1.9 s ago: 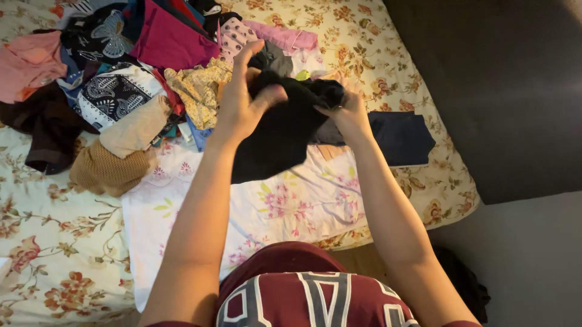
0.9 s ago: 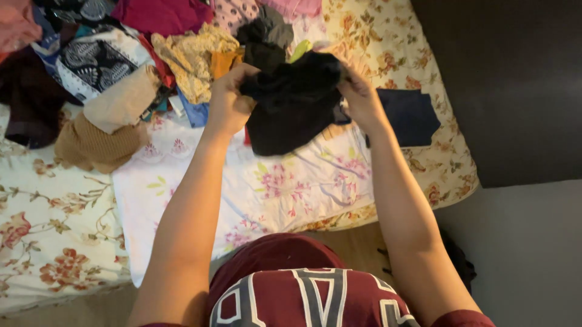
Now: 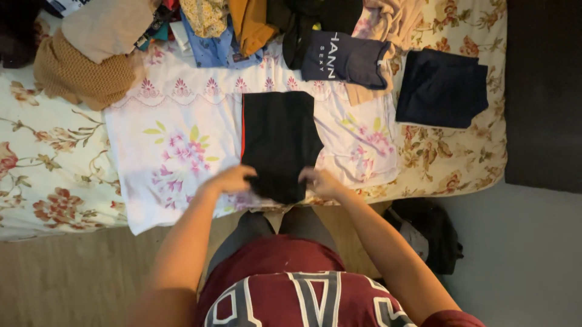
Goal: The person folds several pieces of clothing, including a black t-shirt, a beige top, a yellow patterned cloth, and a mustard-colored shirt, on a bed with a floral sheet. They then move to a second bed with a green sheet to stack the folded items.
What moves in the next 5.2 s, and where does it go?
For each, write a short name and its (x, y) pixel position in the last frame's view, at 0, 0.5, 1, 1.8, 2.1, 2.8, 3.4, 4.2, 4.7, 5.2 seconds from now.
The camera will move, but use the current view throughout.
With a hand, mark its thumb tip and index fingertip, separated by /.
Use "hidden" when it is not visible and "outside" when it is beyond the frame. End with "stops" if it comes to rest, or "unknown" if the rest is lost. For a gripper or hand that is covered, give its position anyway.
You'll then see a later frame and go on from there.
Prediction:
black shorts with red stripe: (279, 145) (269, 131) (271, 140) (445, 87) (489, 63) (452, 84) (461, 73) stops
left hand: (244, 189)/(254, 177) (249, 157)/(237, 152) (241, 159)/(232, 167) (421, 101)/(420, 64) (458, 93)/(463, 63) (427, 109)/(431, 84) (445, 95)/(453, 71) (432, 90)/(438, 60) (319, 28)/(291, 15) (217, 5)/(199, 3)
right hand: (309, 187)/(299, 180) (295, 153)/(300, 146) (304, 160)/(308, 164) (492, 100)/(498, 97) (519, 95)/(523, 88) (459, 122)/(468, 112) (447, 91)/(455, 72) (432, 87)/(445, 69) (366, 46)/(380, 20) (287, 28)/outside

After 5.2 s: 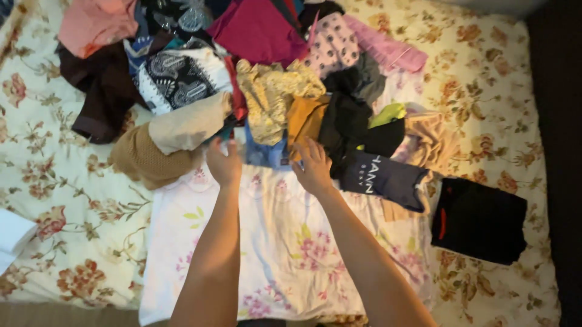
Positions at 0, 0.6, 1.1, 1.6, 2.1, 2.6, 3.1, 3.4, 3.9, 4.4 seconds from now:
beige garment: (189, 124) (189, 124) (195, 102) (212, 118) (280, 171) (316, 213) outside (343, 291) (292, 264) (299, 258)
yellow patterned cloth: (273, 95) (273, 95) (279, 87) (273, 97) (288, 131) stops
left hand: (235, 142)/(220, 139) (206, 128)/(203, 110) (190, 127)/(182, 134) (237, 147)/(233, 148) (269, 197)/(268, 191) (288, 191)/(275, 150) (341, 279)/(386, 270) (277, 244)/(283, 227) (240, 273)/(253, 267) (269, 249)/(268, 250)
right hand: (292, 164)/(294, 144) (267, 155)/(262, 130) (284, 131)/(280, 122) (301, 136)/(308, 126) (319, 164)/(307, 161) (340, 182)/(346, 157) (374, 302)/(385, 224) (384, 269)/(392, 253) (356, 282)/(342, 271) (336, 251)/(340, 242)

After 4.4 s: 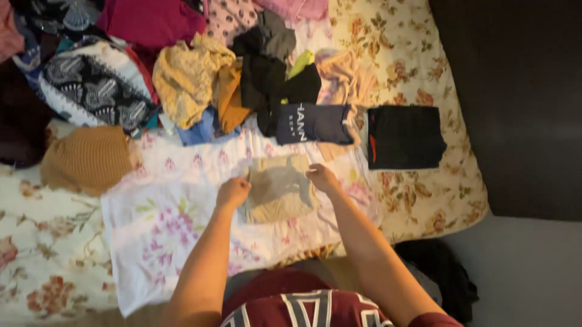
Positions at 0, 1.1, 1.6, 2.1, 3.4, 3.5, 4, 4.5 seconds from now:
beige garment: (277, 188) (315, 78) (411, 89) (500, 107) (452, 154) (453, 149) (424, 149) (430, 151)
left hand: (248, 186)/(247, 188) (305, 91)/(316, 60) (395, 73)/outside (468, 98)/(473, 73) (423, 155)/(467, 145) (427, 116)/(459, 94) (443, 106)/(450, 97) (426, 124)/(421, 109)
right hand: (308, 175)/(311, 168) (352, 75)/(346, 69) outside outside (494, 136)/(561, 102) (507, 150)/(567, 97) (494, 170)/(498, 94) (492, 158)/(467, 142)

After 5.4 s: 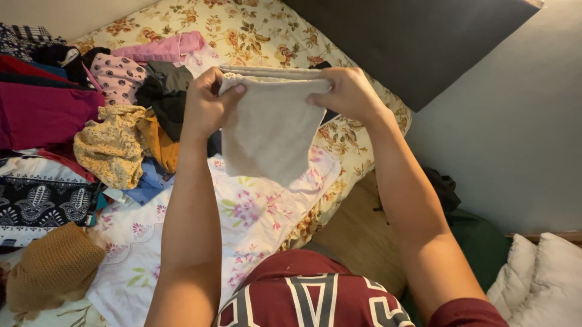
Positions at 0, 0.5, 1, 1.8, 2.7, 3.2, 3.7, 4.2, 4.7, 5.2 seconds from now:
beige garment: (270, 123) (290, 129) (279, 185) (286, 206) (291, 215) (296, 218) (321, 116) (311, 118) (312, 115) (314, 110)
left hand: (245, 92)/(230, 92) (254, 103)/(258, 80) (265, 238)/(275, 229) (275, 227)/(268, 229) (274, 240)/(269, 240) (276, 231)/(265, 238) (301, 122)/(293, 123) (304, 139)/(293, 140) (307, 142)/(292, 130) (303, 133)/(284, 138)
right hand: (313, 104)/(320, 87) (324, 104)/(327, 91) (305, 208)/(299, 214) (314, 225)/(314, 216) (322, 221)/(323, 210) (325, 225)/(330, 223) (350, 111)/(356, 99) (341, 117)/(343, 111) stops

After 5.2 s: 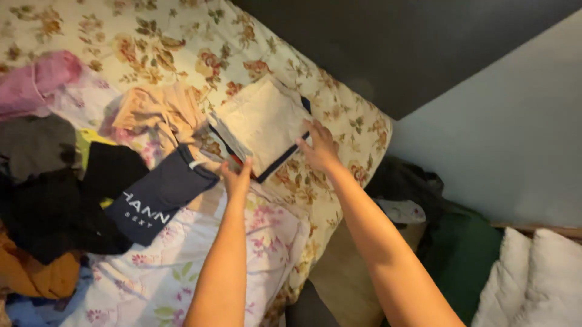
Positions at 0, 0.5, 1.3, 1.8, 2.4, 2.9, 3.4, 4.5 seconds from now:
black shorts with red stripe: (277, 163) (281, 180) (291, 233) outside outside outside outside outside
beige garment: (261, 124) (258, 145) (278, 179) (345, 297) outside outside outside outside
folded navy clothes: hidden (286, 181) (292, 228) outside outside outside outside outside
left hand: (250, 157)/(227, 160) (249, 157)/(241, 172) (255, 188)/(245, 189) (299, 282)/(290, 256) outside outside outside outside
right hand: (298, 140)/(304, 121) (294, 130)/(317, 122) (318, 164)/(314, 172) (387, 288)/(368, 277) outside outside outside outside

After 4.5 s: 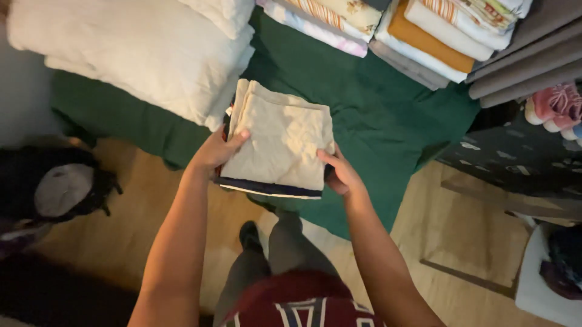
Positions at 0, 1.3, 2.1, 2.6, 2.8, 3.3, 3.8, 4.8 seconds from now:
black shorts with red stripe: (270, 187) (266, 128) (267, 133) (234, 97) stops
beige garment: (277, 138) (278, 86) (274, 93) (260, 83) stops
folded navy clothes: (270, 193) (272, 107) (268, 113) (254, 110) stops
left hand: (255, 134)/(240, 133) (260, 75)/(245, 75) (256, 86)/(249, 71) (253, 98)/(247, 92) (243, 97)/(239, 92) (197, 121)/(195, 118) (134, 198)/(131, 191) outside
right hand: (312, 150)/(322, 138) (301, 93)/(309, 93) (290, 102)/(306, 94) (275, 103)/(281, 95) (266, 103)/(266, 94) (244, 111)/(241, 103) (200, 158)/(193, 155) outside

